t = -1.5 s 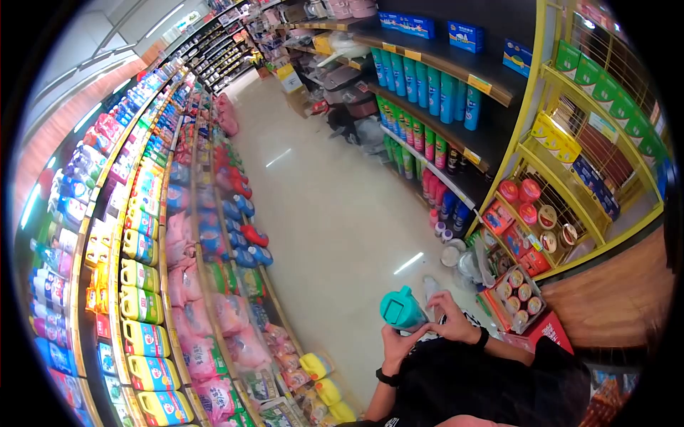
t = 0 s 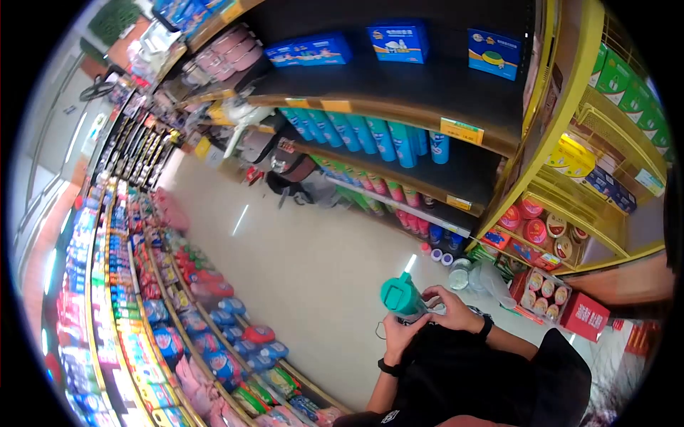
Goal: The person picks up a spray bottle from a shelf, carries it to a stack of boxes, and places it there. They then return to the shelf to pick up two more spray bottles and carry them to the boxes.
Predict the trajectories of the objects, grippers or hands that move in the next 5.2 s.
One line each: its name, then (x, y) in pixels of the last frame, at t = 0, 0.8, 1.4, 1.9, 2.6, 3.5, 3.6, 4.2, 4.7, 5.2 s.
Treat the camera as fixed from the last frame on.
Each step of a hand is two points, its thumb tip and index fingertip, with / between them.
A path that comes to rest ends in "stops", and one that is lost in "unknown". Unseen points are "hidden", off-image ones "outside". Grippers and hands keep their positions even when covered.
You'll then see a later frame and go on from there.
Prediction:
teal-capped blue spray can: (405, 300) (426, 182) (439, 166) (430, 159) (426, 160) hidden hidden hidden hidden hidden
left hand: (427, 313)/(413, 303) (425, 198)/(416, 176) (434, 172)/(431, 154) (434, 181)/(426, 154) (433, 188)/(428, 166) (492, 360)/(500, 355) (495, 375)/(501, 370) (502, 402)/(504, 403) outside outside
right hand: (425, 315)/(428, 284) (408, 211)/(424, 188) (426, 173)/(444, 166) (425, 154)/(449, 151) (429, 165)/(444, 157) (496, 361)/(496, 359) (498, 374)/(498, 371) (497, 406)/(504, 401) outside/(539, 425) outside

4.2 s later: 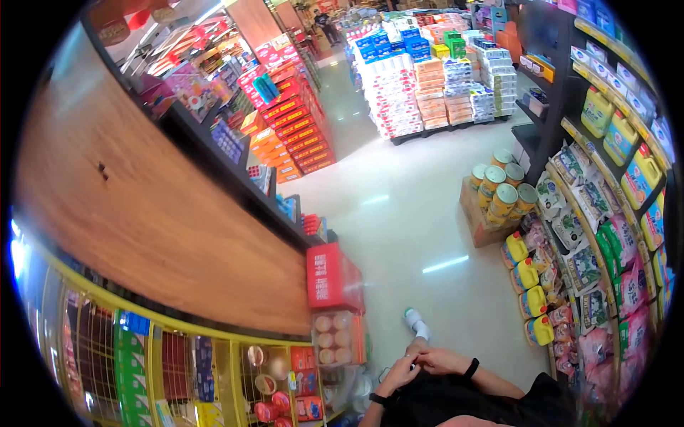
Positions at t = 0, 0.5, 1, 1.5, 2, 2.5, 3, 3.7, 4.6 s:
left hand: (419, 362)/(420, 355) (419, 284)/(421, 277) (407, 240)/(410, 233) (413, 198)/(413, 196) (421, 174)/(421, 172) (399, 157)/(400, 162) (361, 144)/(365, 146) (352, 128)/(355, 132) (344, 119)/(345, 123)
right hand: (424, 365)/(418, 360) (422, 288)/(417, 284) (412, 246)/(407, 241) (415, 203)/(411, 201) (423, 177)/(418, 175) (397, 155)/(393, 153) (362, 146)/(360, 145) (352, 128)/(348, 129) (344, 116)/(342, 117)

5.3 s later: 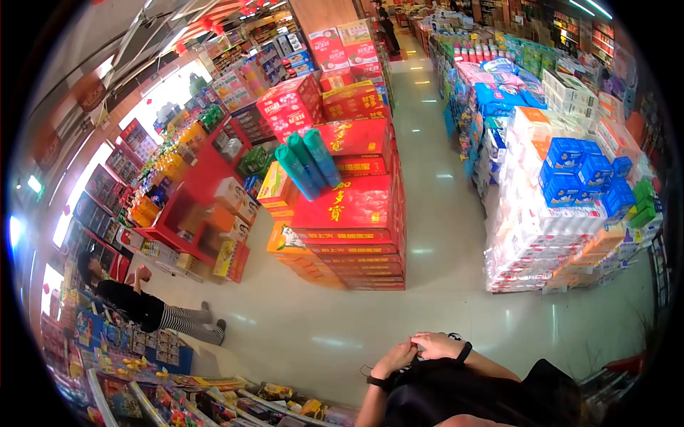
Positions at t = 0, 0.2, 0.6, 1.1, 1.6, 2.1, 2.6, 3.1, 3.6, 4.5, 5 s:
teal-capped blue spray can: (323, 159) (323, 159) (323, 159) (323, 159) (323, 159) (323, 159) (325, 162) (327, 164) (334, 179) (337, 188) (336, 193)
left hand: (415, 344)/(413, 342) (403, 339)/(401, 337) (381, 320)/(383, 316) (345, 263)/(346, 255) (331, 209)/(327, 199) (335, 188)/(329, 180) (338, 189)/(331, 183) (332, 194)/(331, 189) (338, 211)/(337, 206) (355, 212)/(349, 207) (356, 217)/(352, 213)
right hand: (418, 353)/(414, 344) (407, 347)/(404, 338) (385, 326)/(381, 318) (351, 256)/(351, 255) (345, 193)/(342, 190) (338, 183)/(346, 169) (335, 185)/(342, 172) (336, 191)/(343, 174) (342, 212)/(354, 192) (349, 217)/(358, 197) (348, 217)/(355, 200)

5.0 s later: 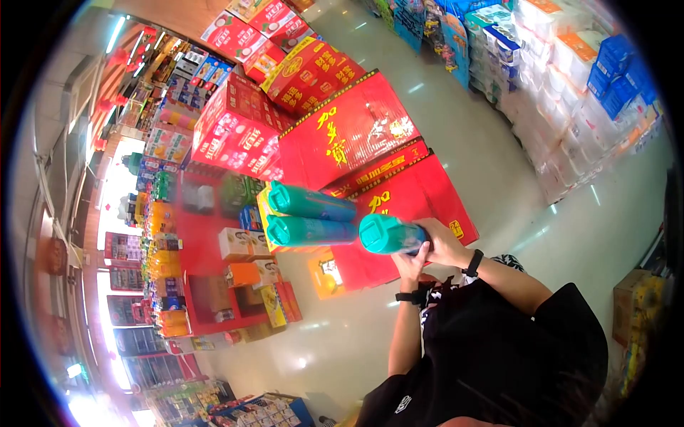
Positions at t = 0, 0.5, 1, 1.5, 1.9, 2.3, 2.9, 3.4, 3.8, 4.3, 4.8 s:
teal-capped blue spray can: (392, 236) (395, 237) (399, 234) (403, 236) (404, 245) (435, 297) (565, 327) (608, 359) (623, 379) hidden hidden
left hand: (425, 239)/(414, 233) (427, 240)/(417, 237) (428, 244)/(412, 228) (432, 247)/(411, 229) (434, 256)/(417, 227) (446, 291)/(441, 259) (533, 319)/(551, 289) (576, 355)/(593, 332) (597, 372)/(611, 357) (616, 378)/(627, 367) unknown
right hand: (419, 249)/(416, 221) (417, 251)/(416, 223) (418, 253)/(417, 225) (414, 249)/(416, 226) (412, 257)/(414, 243) (435, 285)/(437, 269) (542, 320)/(554, 302) (580, 352)/(588, 349) (601, 373)/(603, 373) (618, 380)/(620, 383) (609, 400)/(607, 403)

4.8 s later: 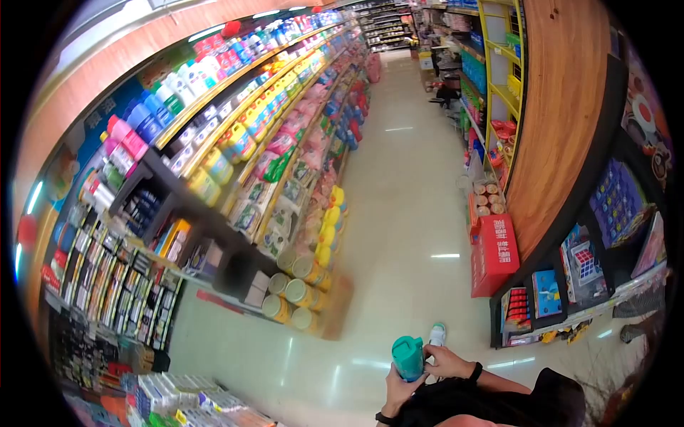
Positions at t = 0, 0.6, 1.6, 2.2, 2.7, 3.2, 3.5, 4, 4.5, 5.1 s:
teal-capped blue spray can: (408, 359) (420, 267) (384, 192) (402, 158) (419, 139) (431, 120) (427, 106) (433, 101) (456, 90) (475, 86)
left hand: (428, 371)/(407, 355) (437, 282)/(423, 267) (391, 204)/(385, 192) (406, 165)/(404, 159) (424, 145)/(422, 141) (431, 124)/(432, 122) (428, 108)/(428, 107) (433, 102)/(435, 103) (452, 95)/(456, 94) (470, 87)/(476, 86)
right hand: (425, 363)/(425, 353) (436, 271)/(434, 261) (394, 192)/(395, 193) (407, 165)/(409, 166) (428, 144)/(429, 147) (436, 124)/(436, 126) (430, 110)/(432, 111) (437, 103)/(438, 105) (452, 89)/(459, 91) (471, 85)/(480, 88)

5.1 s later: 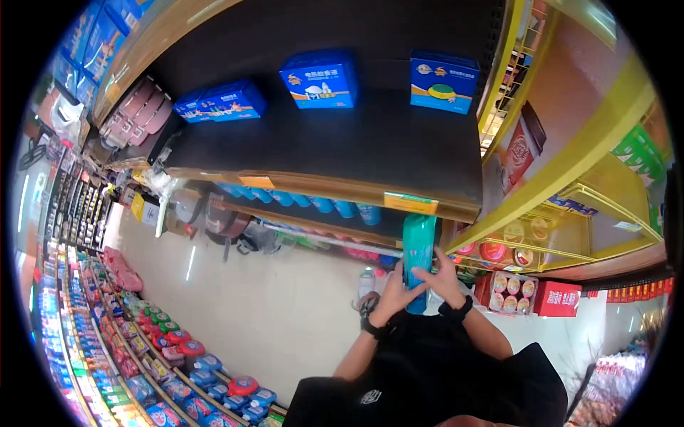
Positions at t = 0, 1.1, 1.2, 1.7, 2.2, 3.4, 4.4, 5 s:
teal-capped blue spray can: (418, 259) (407, 220) (404, 225) (411, 227) hidden hidden hidden hidden
left hand: (428, 281)/(410, 253) (410, 231)/(399, 210) (409, 226)/(395, 208) (416, 248)/(415, 228) (405, 244)/(401, 217) (412, 231)/(409, 218) (446, 355)/(454, 351) (469, 393)/(479, 398)
right hand: (413, 269)/(423, 248) (389, 211)/(408, 198) (399, 212)/(413, 199) (405, 214)/(411, 207) (409, 214)/(415, 205) (402, 209)/(406, 199) (444, 360)/(445, 355) (467, 403)/(475, 398)

